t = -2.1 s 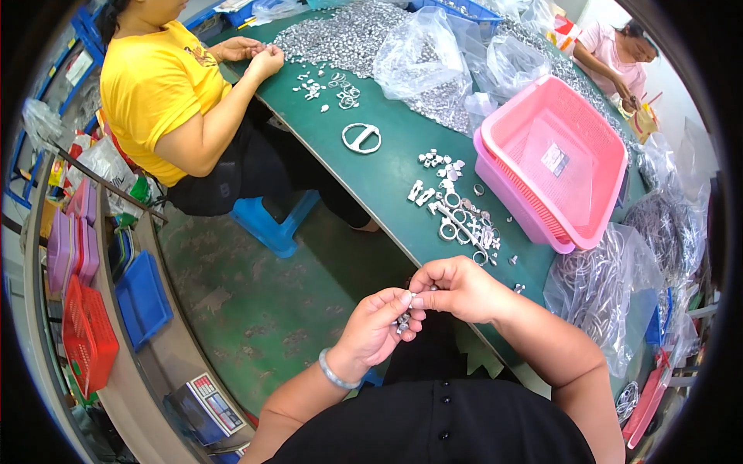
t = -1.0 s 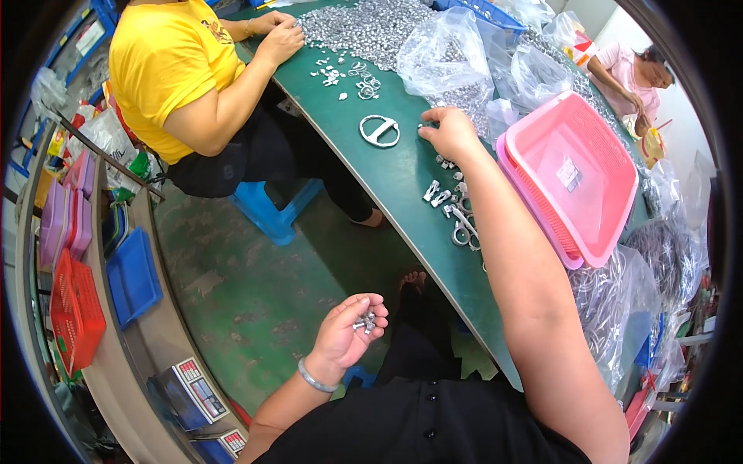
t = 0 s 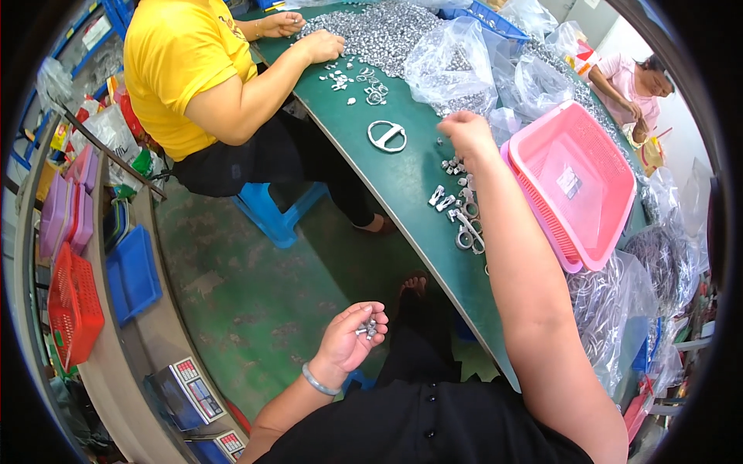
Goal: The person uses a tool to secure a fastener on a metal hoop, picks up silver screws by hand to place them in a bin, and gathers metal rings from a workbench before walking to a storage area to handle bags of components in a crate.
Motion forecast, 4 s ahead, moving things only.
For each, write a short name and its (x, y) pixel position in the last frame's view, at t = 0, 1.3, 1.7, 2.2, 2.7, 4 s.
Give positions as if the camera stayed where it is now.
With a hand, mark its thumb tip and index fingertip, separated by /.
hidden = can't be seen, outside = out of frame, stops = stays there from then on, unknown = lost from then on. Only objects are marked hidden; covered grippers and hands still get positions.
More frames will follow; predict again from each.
handful of small silver screws: (368, 328) (364, 301) (372, 297) (373, 292) (375, 280) (368, 297)
left hand: (366, 308)/(378, 307) (340, 279)/(371, 267) (340, 271)/(377, 256) (343, 267)/(378, 251) (343, 259)/(376, 239) (343, 276)/(375, 260)
right hand: (442, 125)/(443, 122) (425, 121)/(420, 115) (398, 285)/(385, 279) (406, 272)/(399, 270) (398, 280)/(399, 272) (456, 111)/(448, 100)

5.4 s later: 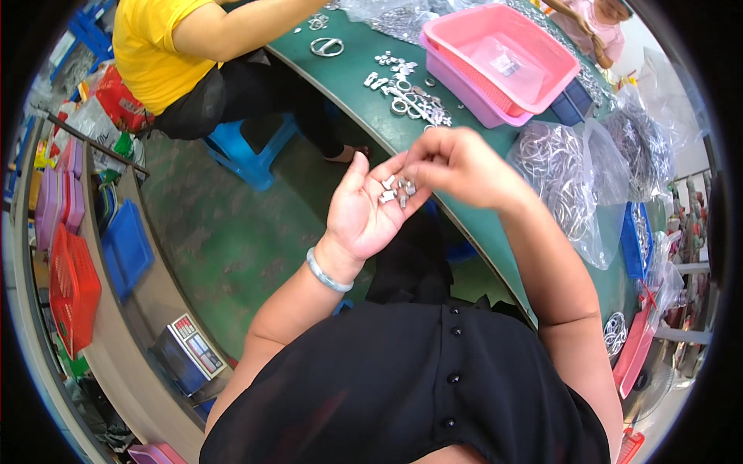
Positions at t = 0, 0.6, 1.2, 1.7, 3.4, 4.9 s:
handful of small silver screws: (397, 190) (428, 173) (469, 169) (472, 162) (471, 140) (471, 140)
single silver screw: hidden (479, 179) (506, 226) (506, 226) (504, 224) hidden
left hand: (364, 154)/(419, 154) (419, 141)/(435, 150) (444, 149)/(457, 139) (462, 168)/(468, 140) (505, 211)/(509, 198) (535, 246)/(550, 235)
right hand: (413, 170)/(412, 167) (492, 187)/(477, 152) (477, 166)/(472, 153) (481, 154)/(470, 143) (611, 322)/(614, 315) (593, 391)/(595, 387)

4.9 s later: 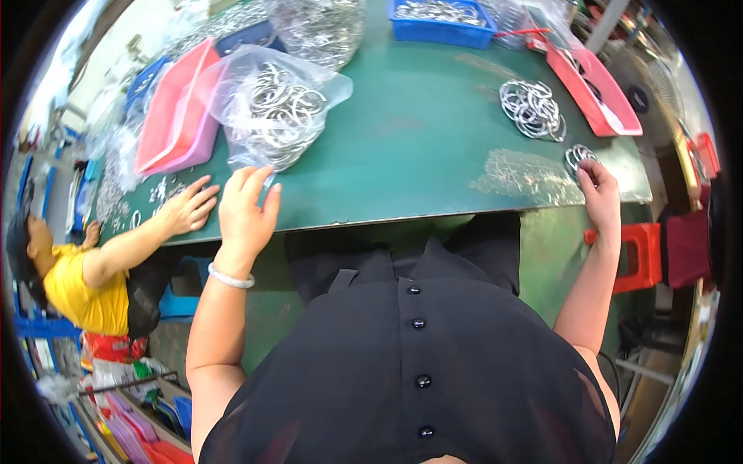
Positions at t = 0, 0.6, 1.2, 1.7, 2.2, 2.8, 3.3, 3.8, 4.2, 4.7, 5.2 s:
clear bag of metal hoops: (275, 107) (269, 112) (241, 121) (252, 106) stops
empty clear plastic bag: (180, 114) (180, 114) (180, 114) (180, 114) (180, 114) (185, 131) (178, 1) (414, 67) (313, 100) (230, 234) (230, 241)
left hand: (271, 188)/(265, 168) (264, 135)/(254, 131) (157, 72)/(156, 83) (183, 86)/(180, 69) (173, 103)/(165, 97) (185, 138)/(185, 146) (155, 25)/(159, 21) (356, 47)/(358, 35) (263, 50)/(249, 0) (190, 211)/(186, 179) (189, 215)/(191, 191)
right hand: (578, 169)/(578, 163) (529, 137)/(527, 126) (564, 122)/(564, 114) (534, 125)/(529, 89) (542, 133)/(535, 98) (586, 147)/(592, 138) (562, 29)/(556, 21) (483, 10)/outside (340, 14)/(306, 8) (202, 182)/(187, 176) (215, 175)/(201, 169)

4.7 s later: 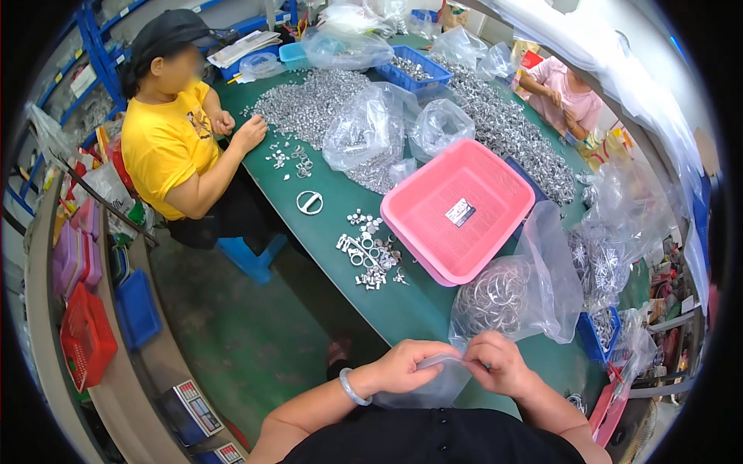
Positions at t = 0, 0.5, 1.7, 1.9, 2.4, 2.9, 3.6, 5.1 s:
empty clear plastic bag: (427, 380) (426, 387) (445, 219) (456, 207) stops
left hand: (441, 368)/(461, 347) (450, 387)/(464, 373) (430, 238)/(412, 209) (425, 267)/(416, 239) (484, 369)/(492, 361) (541, 405)/(535, 404) (565, 403)/(555, 401) (565, 393)/(561, 392)
right hand: (467, 365)/(469, 358) (476, 370)/(479, 366) (582, 379)/(603, 369) (574, 390)/(602, 374) (574, 406)/(597, 390) (549, 432)/(578, 401) (557, 420)/(583, 400) (560, 417)/(577, 400)

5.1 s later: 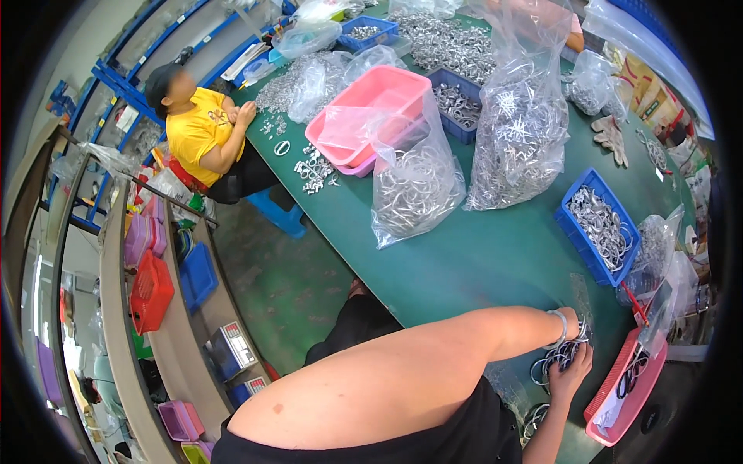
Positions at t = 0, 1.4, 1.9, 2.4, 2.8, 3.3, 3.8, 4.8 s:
large bunch of silver open hoops: (563, 351) (571, 321) (563, 324) (547, 313) (542, 310) (537, 310) stops
left hand: (571, 331)/(567, 329) (567, 278)/(576, 298) (556, 278)/(566, 293) (546, 276)/(556, 288) (540, 278)/(550, 287) (539, 281)/(545, 290) stops
right hand: (560, 364)/(583, 341) (548, 322)/(570, 306) (543, 301)/(579, 289) (544, 388)/(552, 384) (539, 374)/(562, 357) (545, 369)/(559, 351) (550, 364)/(553, 359) (538, 305)/(551, 285)

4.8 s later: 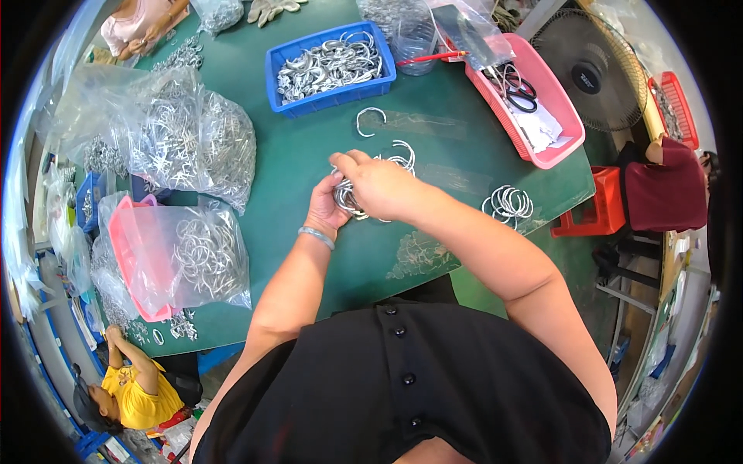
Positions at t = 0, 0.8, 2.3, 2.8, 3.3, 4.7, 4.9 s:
large bunch of silver open hoops: (362, 189) (356, 186) (351, 188) (346, 175) (326, 170) (238, 235) (227, 246)
left hand: (340, 170)/(357, 162) (332, 166)/(356, 160) (320, 183)/(342, 167) (318, 170)/(341, 151) (295, 162)/(321, 145) (181, 236)/(209, 208) (176, 251)/(199, 225)
right hand: (357, 186)/(346, 161) (363, 188)/(354, 183) (412, 186)/(408, 176) (393, 176)/(392, 168) (371, 175)/(368, 163) (504, 232)/(507, 203) (504, 222)/(503, 195)

